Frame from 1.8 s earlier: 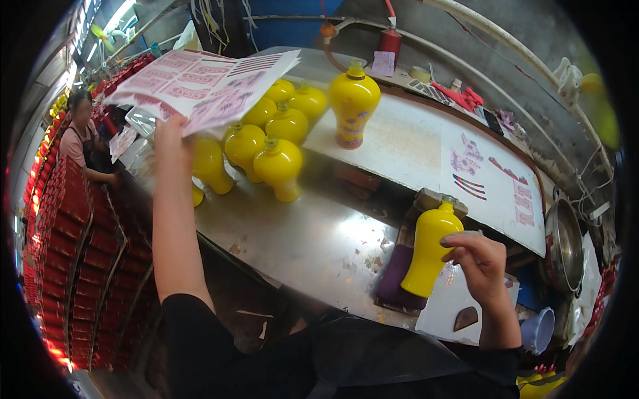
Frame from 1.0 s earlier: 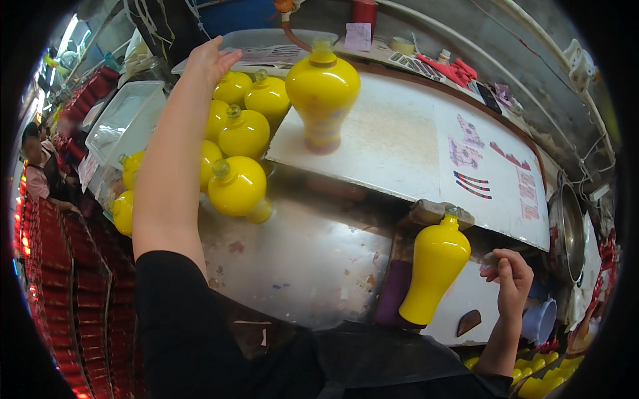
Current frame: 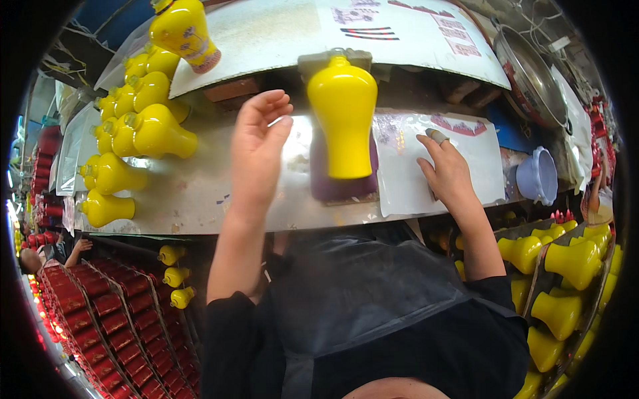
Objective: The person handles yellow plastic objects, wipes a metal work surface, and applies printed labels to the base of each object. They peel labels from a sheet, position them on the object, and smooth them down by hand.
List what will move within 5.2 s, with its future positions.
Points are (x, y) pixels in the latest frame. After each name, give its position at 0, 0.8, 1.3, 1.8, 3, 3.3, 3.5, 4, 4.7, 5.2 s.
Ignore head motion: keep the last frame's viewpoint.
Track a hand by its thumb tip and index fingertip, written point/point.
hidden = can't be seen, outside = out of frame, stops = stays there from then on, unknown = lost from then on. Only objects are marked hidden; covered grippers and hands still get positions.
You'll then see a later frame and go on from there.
brown scraper: (445, 182) (446, 180) (414, 168) (414, 189) (471, 156) (474, 164) (483, 175) (498, 209) (438, 222) (425, 230)
red patterned decal strip: (458, 126) (458, 126) (458, 126) (458, 126) (444, 128) (448, 129) (454, 142) (447, 189) (366, 184) (357, 199)
left hand: (286, 116)/(279, 90) (347, 120)/(304, 93) (354, 134)/(303, 98) (345, 137)/(300, 102) (335, 136)/(293, 100) (396, 160)/(410, 135) (438, 160)/(451, 143) (442, 191)/(436, 190) (356, 198)/(350, 197) (336, 196)/(326, 193)
right hand: (425, 159)/(422, 137) (451, 191)/(455, 176) (399, 137)/(394, 126) (407, 157)/(404, 152) (464, 131)/(466, 129) (466, 136)/(467, 136) (464, 143)/(465, 144) (461, 175)/(467, 177) (391, 202)/(376, 176) (374, 217)/(368, 210)

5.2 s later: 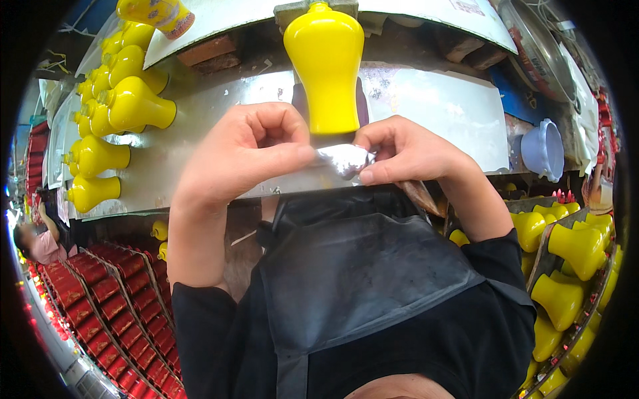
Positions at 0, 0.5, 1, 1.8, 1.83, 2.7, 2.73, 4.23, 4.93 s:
brown scraper: (421, 197) (436, 191) (414, 169) (406, 148) (406, 147) (383, 165) (382, 166) (374, 166) (385, 66)
red patterned decal strip: (342, 159) (340, 149) (339, 128) (337, 121) (337, 121) (336, 123) (337, 122) (351, 117) (343, 123)
left hand: (313, 154)/(302, 151) (315, 149)/(308, 143) (319, 122)/(313, 128) (307, 107)/(298, 106) (307, 106)/(297, 100) (321, 110)/(297, 78) (322, 110)/(297, 78) (335, 125)/(296, 85) (325, 86)/(287, 64)
right hand: (362, 179)/(356, 171) (383, 164)/(362, 119) (370, 124)/(373, 127) (385, 98)/(393, 80) (382, 98)/(388, 76) (352, 112)/(355, 78) (351, 113)/(355, 78) (346, 118)/(363, 72) (364, 25)/(339, 8)

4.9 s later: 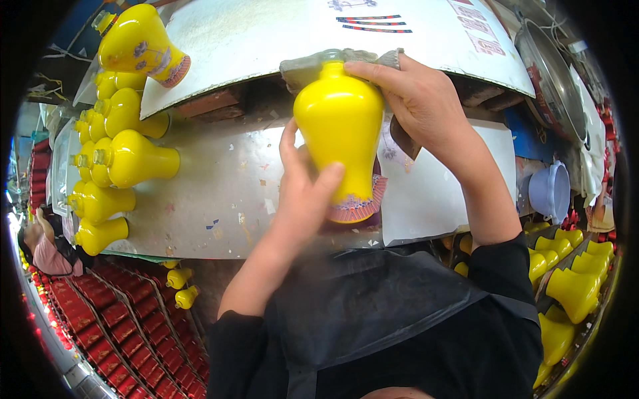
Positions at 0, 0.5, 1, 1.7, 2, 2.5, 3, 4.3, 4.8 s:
brown scraper: (403, 138) (406, 129) (401, 129) (413, 186) (402, 232) (389, 234) (390, 233) (389, 233) (377, 174)
red patterned decal strip: (356, 207) (356, 205) (357, 201) (356, 199) (350, 197) (349, 196) (349, 193) (349, 194) (355, 196)
left hand: (338, 162)/(295, 123) (341, 166)/(294, 119) (344, 192)/(300, 130) (336, 191)/(298, 132) (332, 192)/(301, 138) (342, 191)/(306, 135) stops
right hand: (382, 85)/(355, 64) (388, 78)/(359, 55) (370, 78)/(342, 53) (391, 122)/(385, 93) (371, 187)/(374, 131) (355, 188)/(371, 129) (359, 189)/(372, 134) (362, 186)/(374, 131) (384, 179)/(385, 158)

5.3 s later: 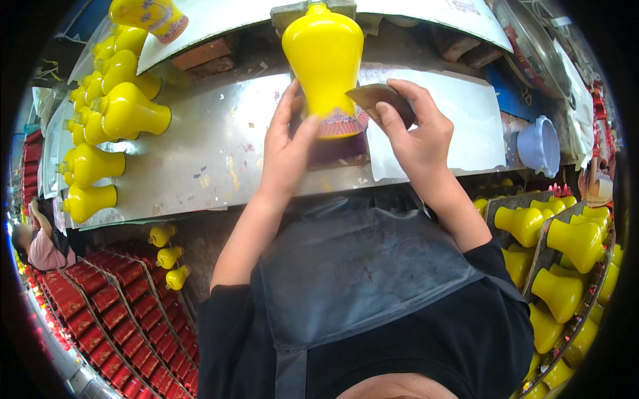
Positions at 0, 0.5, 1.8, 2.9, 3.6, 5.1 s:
brown scraper: (379, 102) (355, 123) (375, 165) (377, 165) (376, 165) (389, 96)
red patterned decal strip: (341, 124) (334, 123) (323, 128) (337, 128) (333, 127) (343, 124)
left hand: (315, 117)/(297, 81) (325, 136)/(298, 86) (295, 124)/(278, 106) (322, 122)/(307, 97) (331, 154)/(310, 117) (342, 131)/(324, 83)
right hand: (374, 114)/(382, 89) (367, 137)/(357, 128) (347, 122)/(363, 82) (343, 124)/(361, 85) (342, 125)/(362, 85) (392, 95)/(391, 83)

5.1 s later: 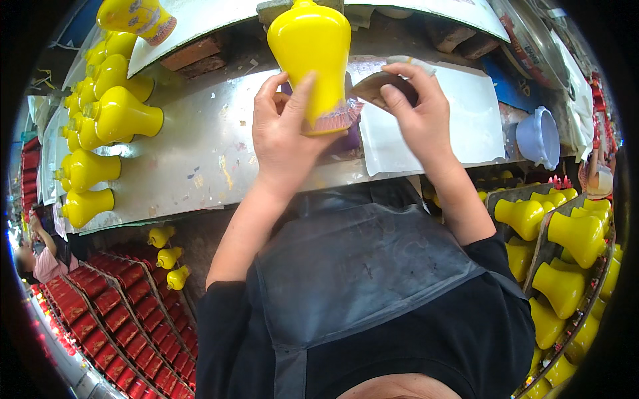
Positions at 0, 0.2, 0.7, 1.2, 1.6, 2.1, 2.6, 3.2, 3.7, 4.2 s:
brown scraper: (381, 89) (391, 141) (398, 159) (401, 157) (379, 137) (365, 186) (363, 184) hidden hidden (359, 107)
red patterned decal strip: (334, 119) (332, 116) (332, 123) (344, 117) (334, 116) (324, 117) (323, 116) (322, 116) (321, 116) (315, 116)
left hand: (335, 126)/(314, 78) (334, 131)/(300, 75) (328, 125)/(294, 71) (335, 116)/(286, 70) (334, 120)/(284, 69) (337, 118)/(282, 68) (330, 118)/(282, 67) (326, 113)/(286, 70) (336, 116)/(281, 70) (335, 120)/(282, 70)
right hand: (385, 88)/(383, 75) (378, 94)/(370, 98) (361, 115)/(360, 132) (374, 111)/(378, 113) (376, 97)/(375, 87) (363, 142)/(351, 110) (361, 142)/(351, 106) (360, 143)/(341, 111) (359, 140)/(345, 105) (369, 102)/(369, 81)

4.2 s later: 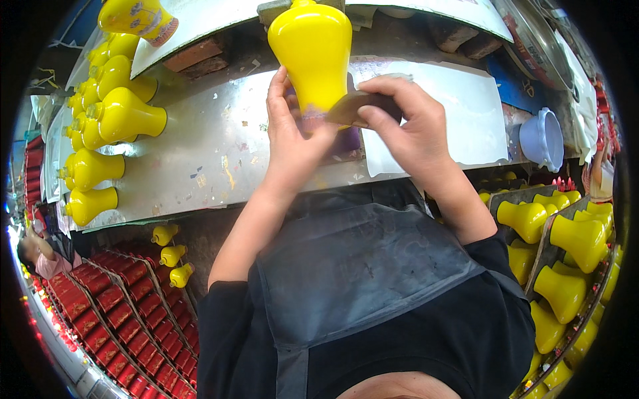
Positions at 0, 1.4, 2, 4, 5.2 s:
brown scraper: (359, 108) (379, 183) hidden hidden hidden
red patterned decal strip: (316, 117) (335, 115) (330, 116) (336, 114) (337, 116)
left hand: (336, 121)/(284, 71) (337, 123)/(290, 67) (340, 129)/(289, 71) (311, 118)/(313, 90) (306, 120)/(311, 92)
right hand: (370, 103)/(370, 82) (374, 135)/(357, 94) (374, 137)/(356, 99) (348, 150)/(332, 125) (346, 155)/(330, 134)

